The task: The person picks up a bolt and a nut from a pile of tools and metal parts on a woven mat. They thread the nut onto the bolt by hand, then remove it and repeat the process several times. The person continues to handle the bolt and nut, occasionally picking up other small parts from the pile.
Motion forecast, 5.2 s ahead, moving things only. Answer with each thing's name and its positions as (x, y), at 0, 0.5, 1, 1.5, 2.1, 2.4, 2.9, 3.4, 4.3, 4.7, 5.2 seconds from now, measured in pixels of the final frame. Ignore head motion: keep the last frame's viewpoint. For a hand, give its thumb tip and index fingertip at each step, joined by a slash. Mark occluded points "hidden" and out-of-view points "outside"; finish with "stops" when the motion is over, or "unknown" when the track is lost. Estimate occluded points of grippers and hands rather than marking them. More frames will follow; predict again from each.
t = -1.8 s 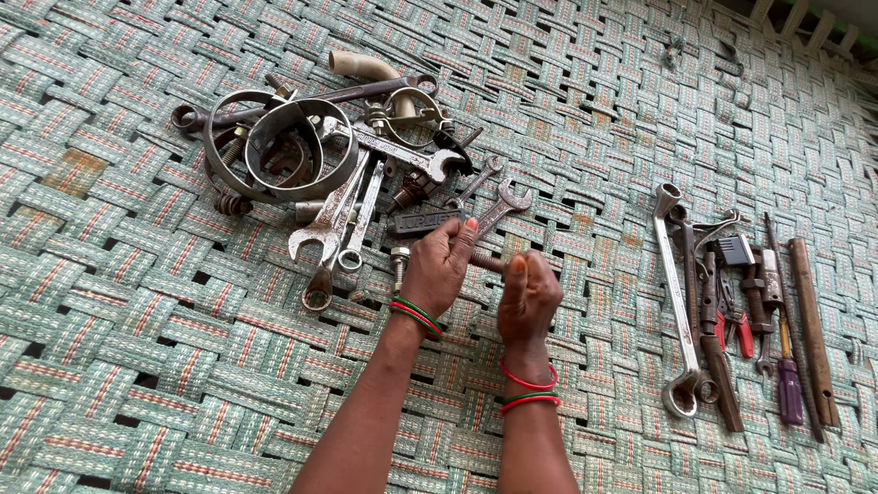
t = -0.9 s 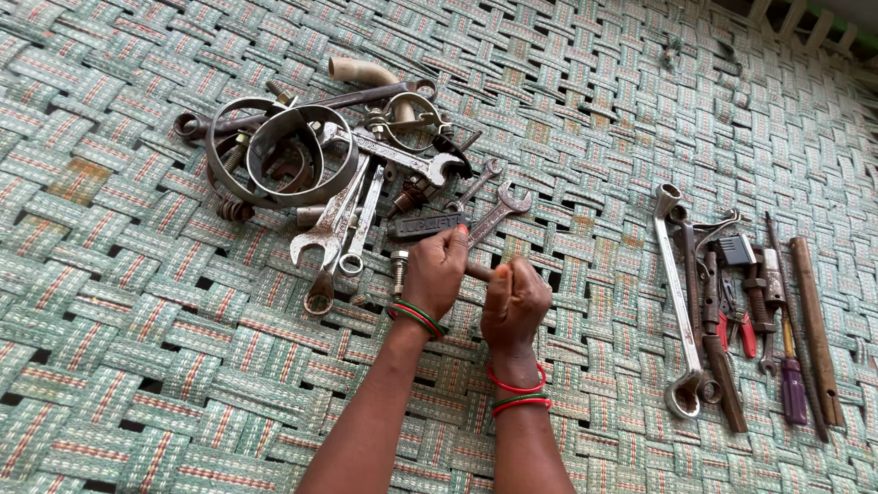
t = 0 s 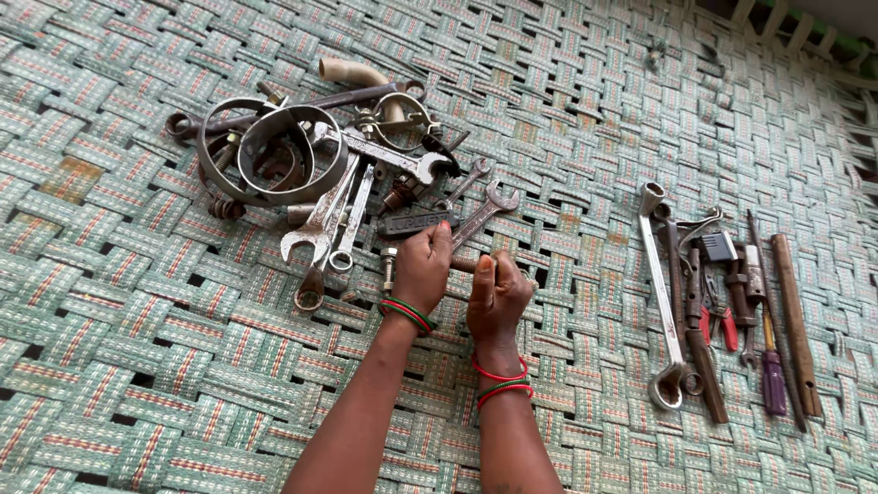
large rusty bolt with nut: (464, 265) (472, 259) (502, 243) (597, 262) (788, 369) (747, 364) (737, 361) (737, 389) stops
small silver bolt with nut: (388, 269) (388, 269) (388, 269) (388, 269) (388, 269) (388, 269) (388, 269) (388, 269) (431, 244) (436, 249) (456, 273)
left hand: (446, 221)/(448, 252) (448, 217)/(451, 243) (467, 224)/(462, 245) (529, 285)/(515, 249) (514, 280)/(516, 266) (512, 280)/(515, 267) (512, 278)/(516, 267) (388, 208)/(393, 202) (399, 238)/(399, 222) (424, 258)/(421, 239) (449, 272)/(436, 252)
right hand: (489, 257)/(490, 281) (502, 253)/(490, 282) (486, 243)/(484, 243) (581, 244)/(573, 250) (757, 366)/(772, 366) (726, 363)/(745, 360) (730, 362)/(739, 357) (561, 277)/(557, 273) (470, 277)/(463, 274) (467, 276)/(462, 272) (461, 278)/(466, 254)

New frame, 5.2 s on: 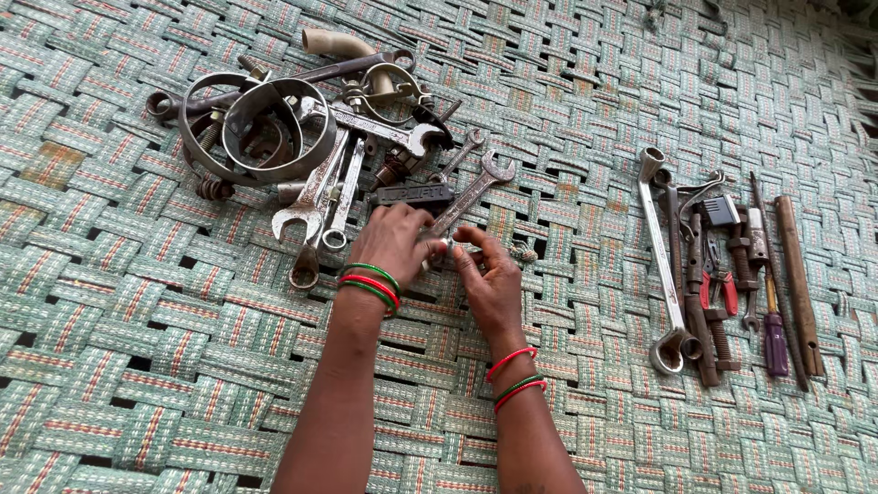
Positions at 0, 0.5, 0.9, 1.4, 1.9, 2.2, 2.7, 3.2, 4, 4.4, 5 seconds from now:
small silver bolt with nut: (450, 246) (443, 255) (462, 241) (472, 239) stops
left hand: (444, 247)/(430, 228) (437, 275)/(427, 240) (450, 249)/(440, 229) (463, 234)/(463, 228) (463, 241)/(461, 233) (464, 242)/(463, 236) (471, 247)/(463, 240) (474, 248)/(458, 245) (474, 243)/(469, 234) (469, 241)/(463, 233) (466, 238)/(460, 232)
right hand: (455, 251)/(459, 228) (453, 265)/(442, 241) (462, 251)/(467, 235) (478, 248)/(477, 226) (485, 256)/(481, 237) (486, 251)/(484, 233) (495, 241)/(490, 225) (496, 241)/(488, 230) (491, 249)/(488, 231) (496, 257)/(498, 232) (490, 260)/(496, 232)

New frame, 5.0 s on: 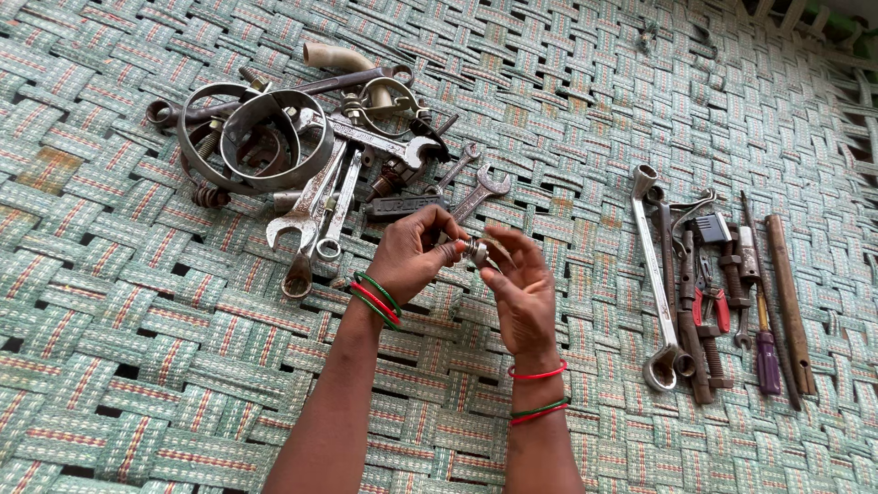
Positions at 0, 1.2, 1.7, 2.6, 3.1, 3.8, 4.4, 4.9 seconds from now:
right hand: (489, 270)/(495, 242) (482, 260)/(481, 243) (482, 267)/(484, 244) (497, 253)/(492, 236) (510, 247)/(493, 240) (518, 251)/(492, 251) (529, 253)/(488, 259) (532, 257)/(488, 253)

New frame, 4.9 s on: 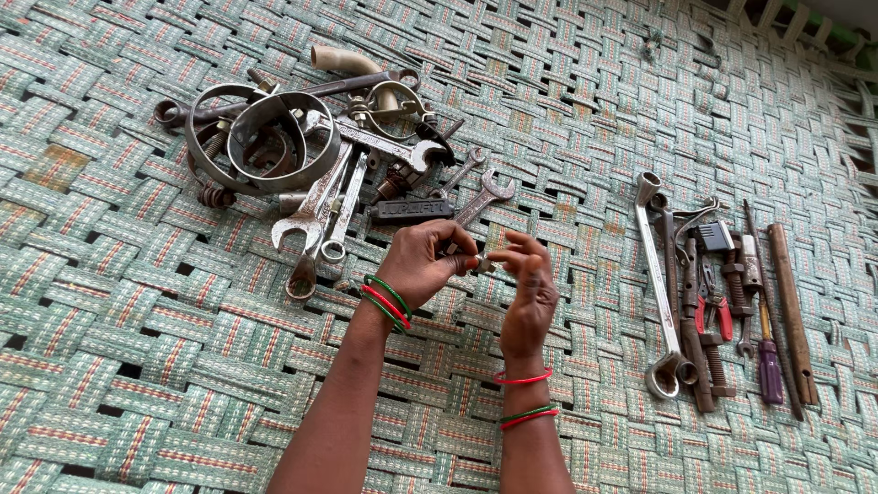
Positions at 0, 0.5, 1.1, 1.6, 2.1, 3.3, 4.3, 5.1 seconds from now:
right hand: (536, 261)/(493, 257) (534, 260)/(488, 257) (532, 266)/(488, 258) (525, 260)/(485, 253) (491, 256)/(486, 242) (489, 256)/(493, 239) (482, 257)/(477, 248) (482, 267)/(487, 241)

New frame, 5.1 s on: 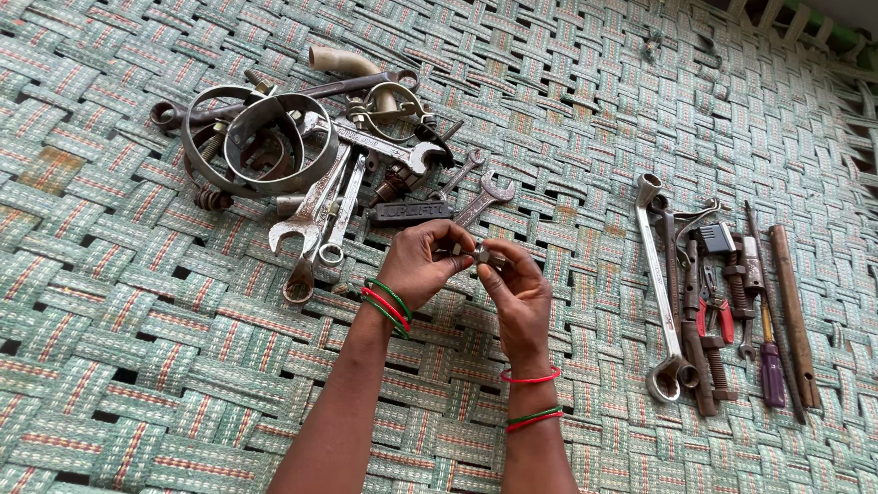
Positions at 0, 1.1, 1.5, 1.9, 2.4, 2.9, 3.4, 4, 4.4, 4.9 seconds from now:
left hand: (471, 263)/(472, 250) (476, 269)/(486, 249) (477, 270)/(482, 251) (478, 268)/(482, 250) (475, 259)/(480, 245) (477, 254)/(483, 245) (465, 259)/(463, 253) (475, 267)/(459, 264) stops
right hand: (483, 270)/(488, 244) (493, 262)/(495, 243) (512, 256)/(503, 247) (508, 255)/(498, 247) (500, 267)/(498, 254) (508, 255)/(490, 248) (491, 262)/(481, 251) (491, 264)/(487, 248) (489, 268)/(494, 247) (496, 260)/(497, 246)

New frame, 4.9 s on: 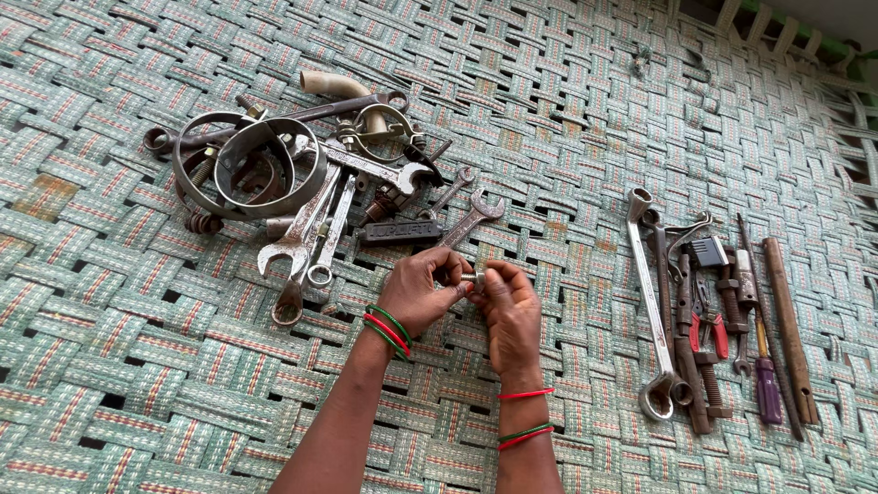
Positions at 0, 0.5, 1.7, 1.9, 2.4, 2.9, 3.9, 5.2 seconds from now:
left hand: (467, 288)/(451, 286) (464, 283)/(449, 283) (467, 283)/(449, 284) (468, 283)/(449, 282) (466, 284)/(446, 285) (467, 284)/(446, 285) (466, 281)/(440, 283) (461, 268)/(454, 263)

